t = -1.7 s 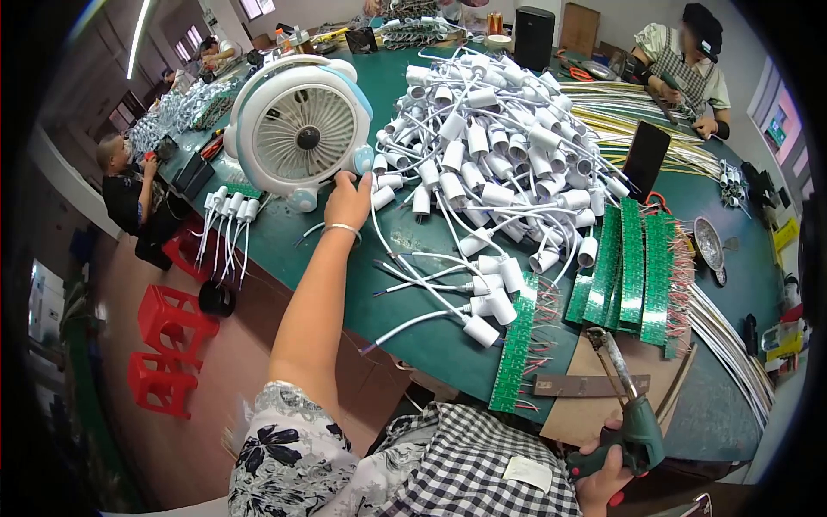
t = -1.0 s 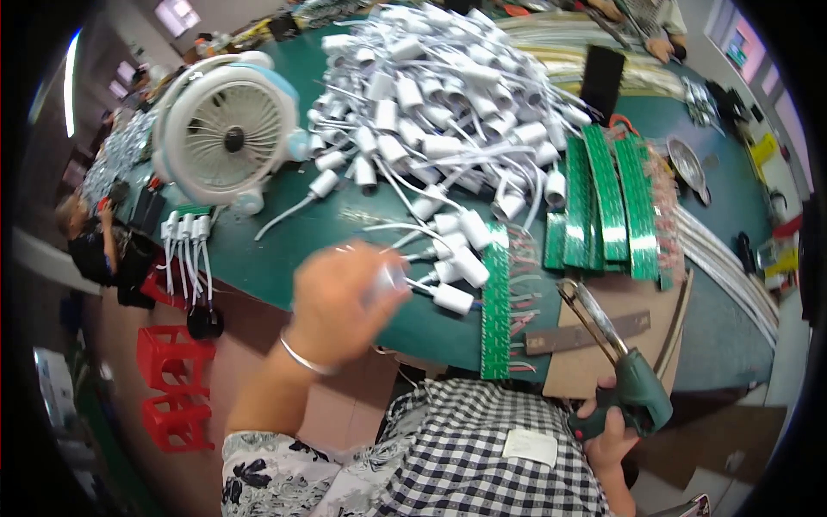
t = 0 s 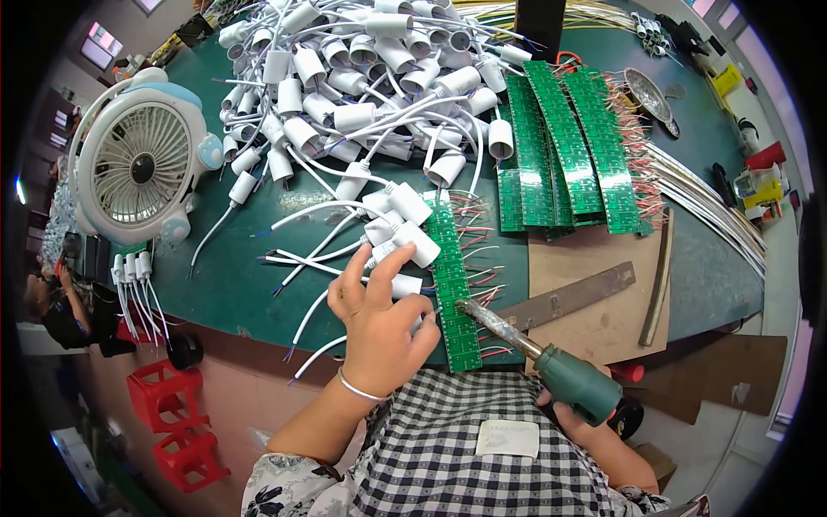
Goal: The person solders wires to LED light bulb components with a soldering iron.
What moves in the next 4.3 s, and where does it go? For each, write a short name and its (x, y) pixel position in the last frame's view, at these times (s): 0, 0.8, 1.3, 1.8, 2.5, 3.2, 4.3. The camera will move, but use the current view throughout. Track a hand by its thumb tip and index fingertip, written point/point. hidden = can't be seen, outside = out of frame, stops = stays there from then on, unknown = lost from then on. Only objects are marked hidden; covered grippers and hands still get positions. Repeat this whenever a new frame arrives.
green soldering gun: (569, 377) (556, 379) (559, 379) (566, 384) (572, 384) (578, 380) (637, 366)
white lamp socket with cord: (416, 323) (420, 319) (420, 317) (420, 317) (420, 317) (422, 317) (477, 291)
right hand: (542, 404)/(541, 392) (533, 403)/(531, 385) (533, 403)/(529, 385) (540, 390)/(535, 387) (538, 401)/(535, 385) (548, 396)/(541, 391) (615, 395)/(612, 350)

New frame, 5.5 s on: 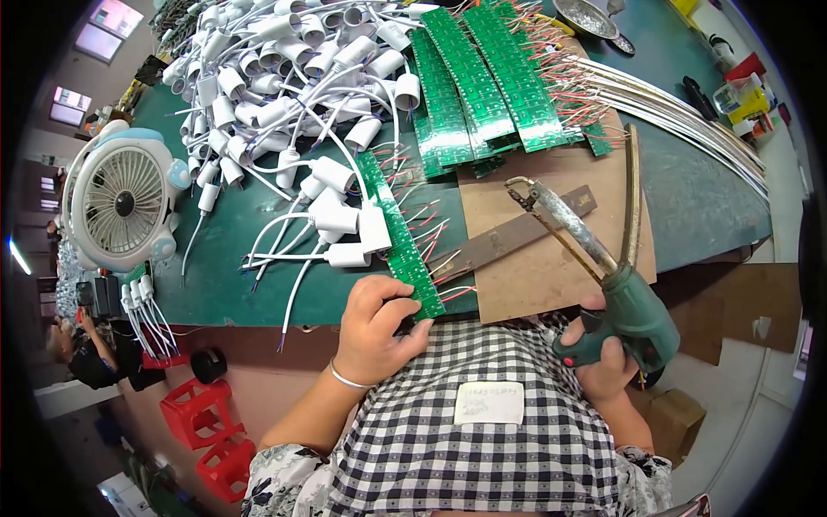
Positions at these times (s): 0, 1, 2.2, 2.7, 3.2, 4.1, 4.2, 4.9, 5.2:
green soldering gun: (633, 310) (681, 312) (662, 269) (610, 285) (599, 335) (571, 347) (572, 347) (569, 349) (564, 344)
white lamp socket with cord: (208, 198) (208, 198) (214, 188) (364, 320) (407, 310) (408, 296) stops
flat rusty metal bar: (513, 235) (554, 217) (567, 213) stops
left hand: (424, 322)/(416, 308) (508, 282)/(525, 254) (225, 202)/(207, 188) (363, 316)/(359, 303) (419, 305)/(414, 298) (416, 286)/(413, 286) (416, 286)/(413, 287) unknown
right hand: (609, 340)/(607, 290) (662, 341)/(658, 290) (642, 302)/(635, 263) (588, 327)/(577, 280) (579, 367)/(570, 320) (542, 365)/(543, 344) (540, 366)/(541, 342) (535, 369)/(544, 336) (535, 365)/(543, 331)

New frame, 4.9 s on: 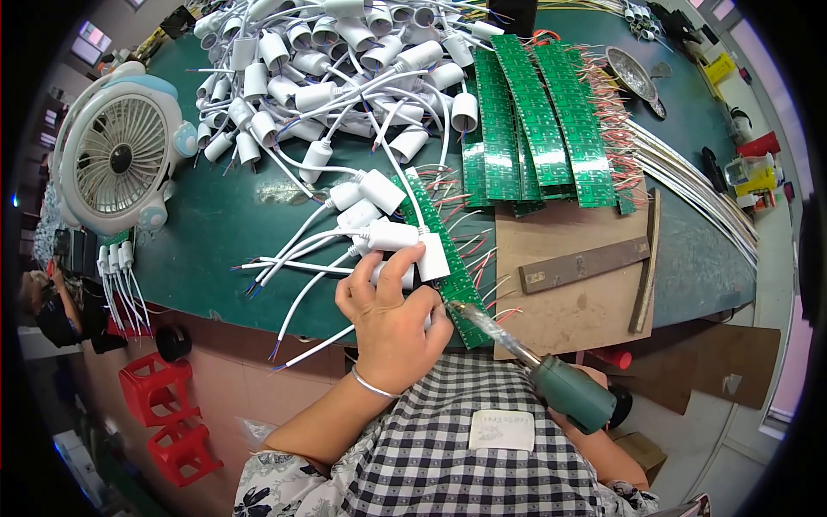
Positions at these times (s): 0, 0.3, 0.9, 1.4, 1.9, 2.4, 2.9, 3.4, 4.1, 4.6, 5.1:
green soldering gun: (566, 389) (563, 384) (587, 381) (595, 363) (590, 346) (581, 360) (582, 357) (596, 360) (533, 337) (543, 331) (544, 317)
white lamp socket with cord: (426, 320) (426, 320) (428, 322) (437, 312) (404, 312) stops
white lamp socket with cord: (218, 146) (218, 146) (218, 146) (218, 146) (218, 146) (210, 154) (210, 161) (99, 147) (460, 354) (455, 368) (449, 357)
right hand: (532, 405)/(544, 375) (533, 402)/(544, 370) (541, 398)/(549, 372) (561, 379)/(567, 352) (559, 375)/(571, 345) (553, 380)/(560, 354) (562, 372)/(577, 349) (578, 385)/(565, 349) (478, 363)/(489, 334) (490, 354)/(484, 344) (487, 350)/(485, 334)

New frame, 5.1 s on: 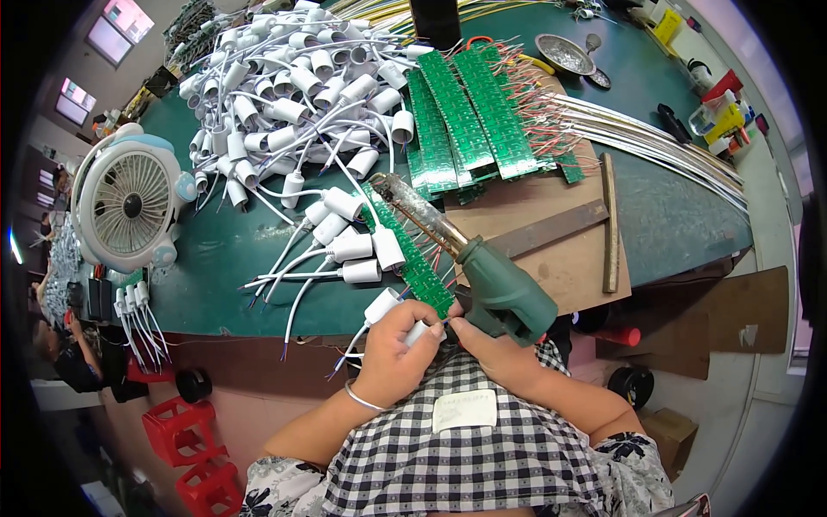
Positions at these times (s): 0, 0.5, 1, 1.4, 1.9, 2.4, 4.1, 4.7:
green soldering gun: (503, 287) (492, 293) (543, 305) (563, 365) (552, 363) (549, 361) (549, 351) (546, 350)
white lamp socket with cord: (417, 333) (416, 338) (390, 319) (390, 327) (389, 327) (381, 323) (392, 325) (390, 324)
left hand: (437, 330)/(433, 327) (434, 329)/(432, 328) (403, 315)/(400, 310) (403, 322)/(401, 317) (401, 322)/(399, 319) (392, 318)/(388, 315) stops
right hand: (453, 324)/(451, 312) (447, 327)/(445, 318) (496, 326)/(490, 300) (534, 387)/(533, 367) (524, 384)/(526, 361) (522, 383)/(526, 358) (520, 377)/(519, 355) (516, 378)/(515, 353)

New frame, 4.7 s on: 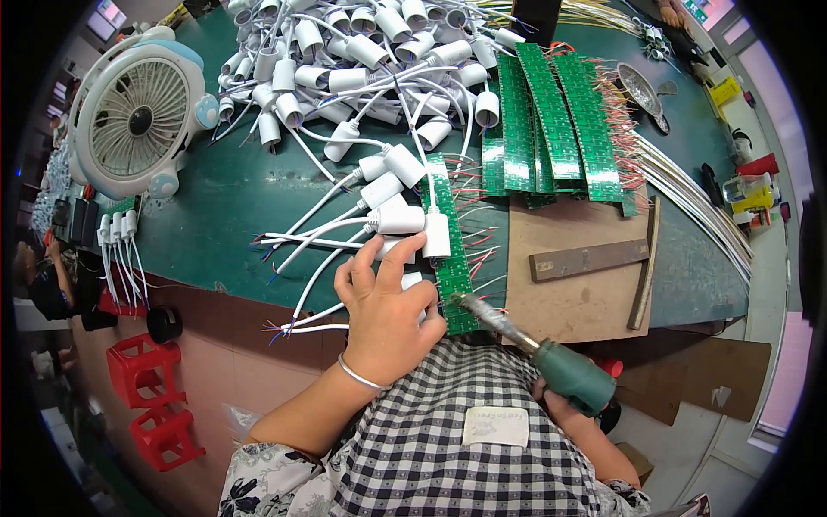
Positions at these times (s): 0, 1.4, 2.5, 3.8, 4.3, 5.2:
green soldering gun: (567, 372) (754, 229) (707, 377) (673, 336) (669, 330) (662, 333)
white lamp socket with cord: (421, 317) (404, 304) (412, 319) stops
right hand: (535, 394)/(536, 369) (740, 243)/(743, 239) (684, 384)/(701, 363) (647, 344)/(658, 316) (643, 339)/(650, 311) (642, 341)/(650, 314)

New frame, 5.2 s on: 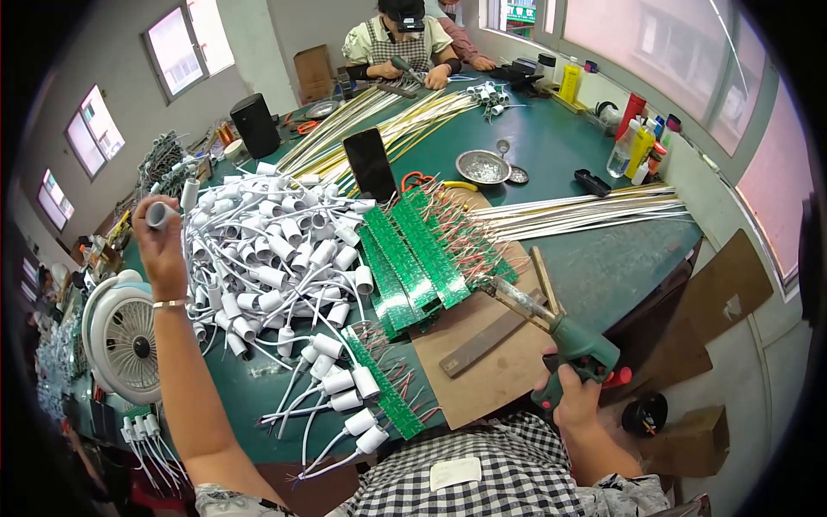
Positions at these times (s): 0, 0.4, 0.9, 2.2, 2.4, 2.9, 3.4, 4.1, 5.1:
green soldering gun: (580, 346) (595, 337) (593, 350) (446, 416) (445, 426) (465, 434) (483, 407) (565, 372) (490, 395)
white lamp socket with cord: (159, 215) hidden hidden (395, 451) (405, 455) (415, 465) (390, 482) hidden (419, 449)
right hand: (561, 366)/(562, 340) (570, 360)/(571, 335) (577, 375)/(557, 354) (430, 447)/(430, 425) (428, 454)/(429, 428) (441, 460)/(426, 437) (444, 449)/(436, 433) (519, 403)/(500, 387) (470, 440)/(457, 404)

